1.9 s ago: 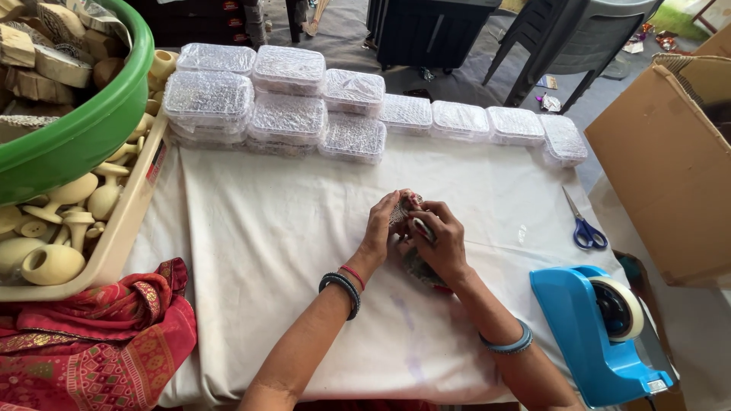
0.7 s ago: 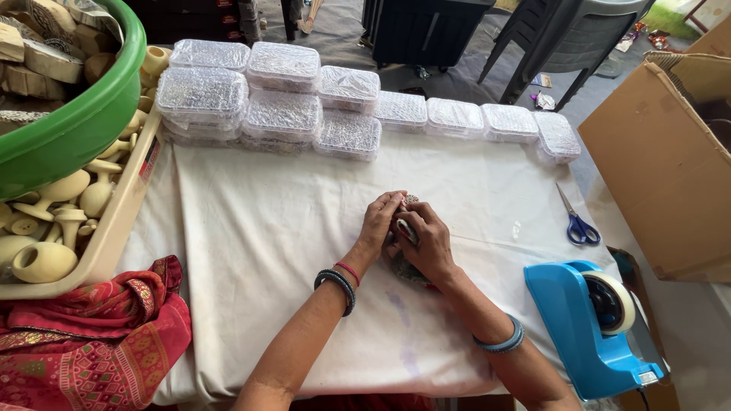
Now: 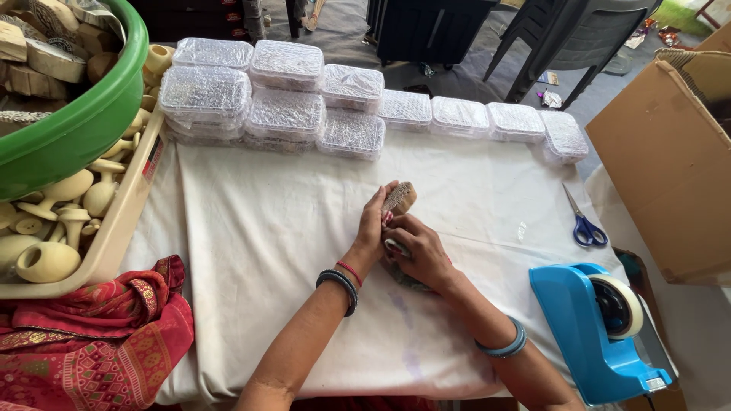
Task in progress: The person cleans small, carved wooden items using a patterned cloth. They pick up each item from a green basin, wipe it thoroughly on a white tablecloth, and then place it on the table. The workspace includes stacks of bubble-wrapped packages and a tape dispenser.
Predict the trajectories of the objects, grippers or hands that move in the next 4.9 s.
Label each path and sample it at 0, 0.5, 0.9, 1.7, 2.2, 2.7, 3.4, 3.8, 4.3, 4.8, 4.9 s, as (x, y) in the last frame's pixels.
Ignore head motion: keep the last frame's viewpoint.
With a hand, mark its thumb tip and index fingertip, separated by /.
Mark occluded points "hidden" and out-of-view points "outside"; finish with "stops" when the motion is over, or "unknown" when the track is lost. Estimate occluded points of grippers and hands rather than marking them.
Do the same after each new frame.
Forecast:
oval carved wooden block: (400, 199) (403, 191) (465, 206) (474, 211) stops
leaf-shaped carved wooden block: hidden hidden hidden hidden hidden hidden (41, 99) (47, 86) (27, 54) (39, 59) (52, 68)
left hand: (383, 187)/(401, 181) (413, 201)/(401, 170) (463, 215)/(470, 181) (395, 225)/(409, 196) (69, 196)/(33, 141) outside (53, 129)/(5, 78) (69, 106)/(27, 71) (12, 65)/outside (28, 76)/(0, 29) (29, 76)/(27, 43)
right hand: (395, 244)/(389, 230) (389, 260)/(385, 239) (388, 259)/(386, 234) (384, 249)/(387, 238) (390, 242)/(398, 236) (393, 243)/(399, 234) (391, 240)/(398, 235) (392, 241)/(399, 237) (398, 244)/(403, 236) stops

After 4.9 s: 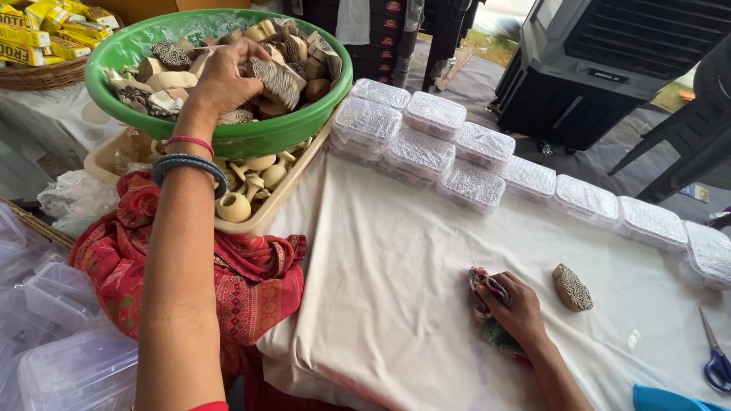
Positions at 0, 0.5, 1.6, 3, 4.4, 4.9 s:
patterned cloth: (489, 317) (488, 316) (489, 317) (489, 317) (527, 300) (516, 302)
leaf-shaped carved wooden block: (279, 82) (289, 100) stops
rounded carved wooden block: hidden hidden hidden (281, 49) (462, 269) (466, 269)
left hand: (261, 84)/(269, 64) (276, 77)/(263, 45) (251, 39)/(256, 29) (289, 58)/(292, 35) (451, 263)/(466, 247) (467, 288)/(472, 233)
right hand: (479, 290)/(485, 285) (479, 289)/(484, 284) (480, 289)/(485, 285) (479, 289)/(485, 285) (539, 262)/(548, 273) (520, 266)/(529, 271)

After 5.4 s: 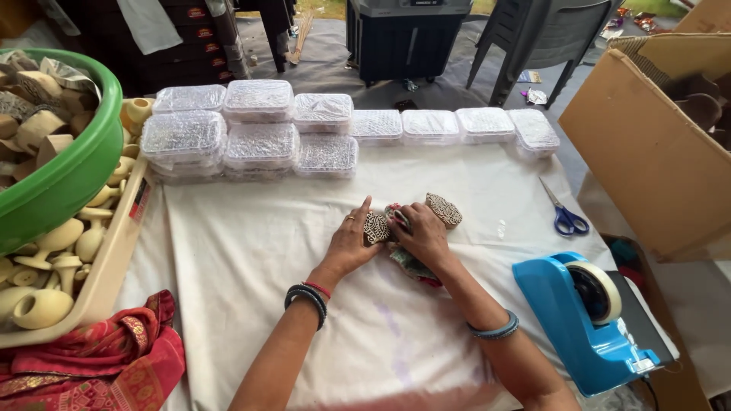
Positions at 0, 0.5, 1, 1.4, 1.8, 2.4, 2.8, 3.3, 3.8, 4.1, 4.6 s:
patterned cloth: (409, 251) (407, 252) (403, 241) (382, 257) (379, 249) (381, 257) (385, 248) (382, 253) (376, 253) (375, 243) (391, 245)
left hand: (383, 246)/(368, 194) (383, 252)/(365, 191) (383, 255)/(359, 190) (372, 243)/(357, 187) (375, 249)/(356, 187) (370, 249)/(357, 187) (379, 252)/(355, 188) (368, 249)/(358, 189) (371, 248)/(353, 188) (369, 246)/(353, 188) (382, 254)/(355, 190)
right hand: (389, 221)/(401, 214) (388, 242)/(392, 219) (394, 224)/(394, 205) (373, 244)/(369, 226) (374, 230)/(370, 214) (373, 243)/(365, 229) (379, 228)/(378, 213) (378, 234)/(377, 218) (369, 235)/(363, 220) (370, 228)/(362, 212) (387, 231)/(385, 214)

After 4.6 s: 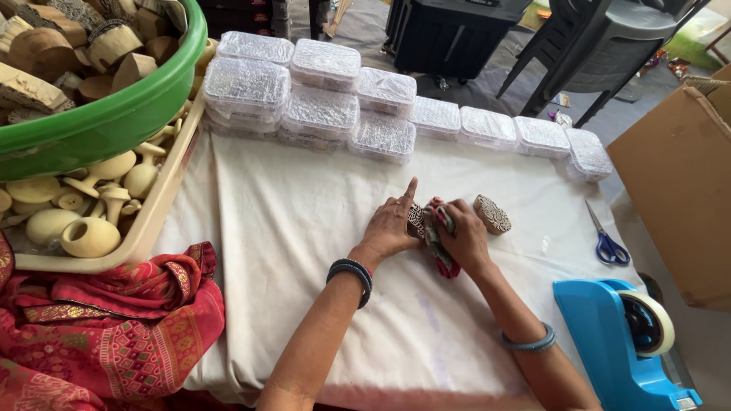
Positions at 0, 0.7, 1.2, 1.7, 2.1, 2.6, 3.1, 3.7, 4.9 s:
patterned cloth: (439, 239) (426, 240) (423, 242) (436, 250) (435, 247) (421, 243) (437, 245) (424, 247) (444, 247)
left hand: (425, 246)/(412, 176) (412, 239)/(415, 175) (411, 233)/(415, 173) (425, 242)/(414, 176) (426, 243)/(414, 177) (410, 234)/(415, 175) (425, 240)/(414, 176) (414, 234)/(415, 178) (425, 246)/(414, 175)
right hand: (436, 223)/(437, 206) (428, 225)/(426, 207) (421, 228)/(415, 207) (435, 232)/(435, 216) (434, 226)/(436, 213) (421, 229)/(416, 209) (433, 225)/(434, 210) (423, 229)/(425, 217) (436, 227)/(438, 214)

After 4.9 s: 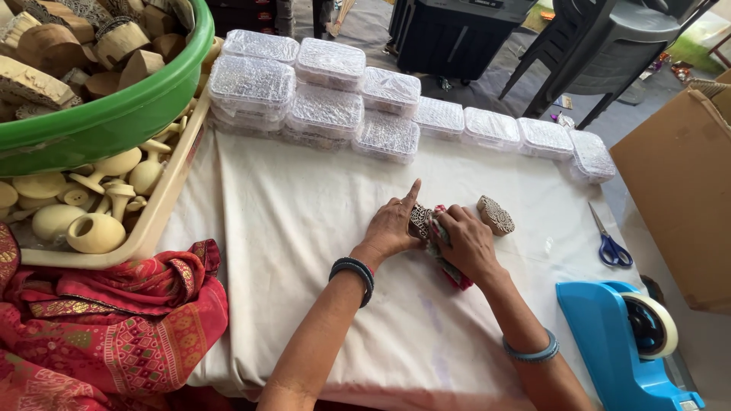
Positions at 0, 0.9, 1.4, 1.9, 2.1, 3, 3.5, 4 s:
patterned cloth: (445, 250) (436, 244) (424, 242) (436, 234) (445, 247) (432, 250) (427, 232) (424, 250)
left hand: (426, 248)/(416, 178) (422, 241)/(418, 179) (411, 230)/(416, 177) (419, 242)/(415, 178) (425, 247)/(415, 178) (419, 240)/(413, 179) stops
right hand: (438, 230)/(440, 217) (431, 228)/(432, 215) (423, 226)/(417, 208) (431, 219)/(433, 204) (437, 222)/(443, 212) (426, 225)/(429, 212) (426, 216)/(421, 199) (427, 233)/(426, 217)

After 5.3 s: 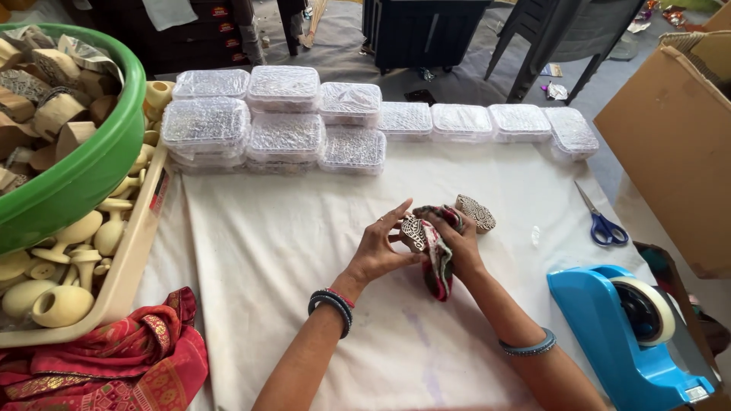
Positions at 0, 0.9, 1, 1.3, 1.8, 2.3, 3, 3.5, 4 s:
patterned cloth: (437, 249) (428, 241) (432, 238) (417, 241) (416, 250) (414, 240) (416, 242) (415, 237) (412, 243)
rounded carved wooden block: (412, 232) (410, 227) (411, 230) (397, 222) (400, 219) (402, 216) (405, 214) (401, 217) (399, 216)
left hand: (426, 260)/(411, 198) (408, 229)/(410, 210) (415, 233)/(417, 218) (394, 216)/(397, 210) (397, 218)/(392, 212) (386, 212)/(392, 206) (397, 220)/(391, 200) (398, 220)/(385, 215) (402, 222)/(387, 217)
right hand: (430, 217)/(424, 213) (429, 217)/(428, 211) (434, 214)/(434, 205) (423, 216)/(425, 209) (404, 234)/(418, 225) (397, 244)/(415, 199) (407, 228)/(416, 205) (401, 234)/(416, 204) (400, 237)/(418, 218)

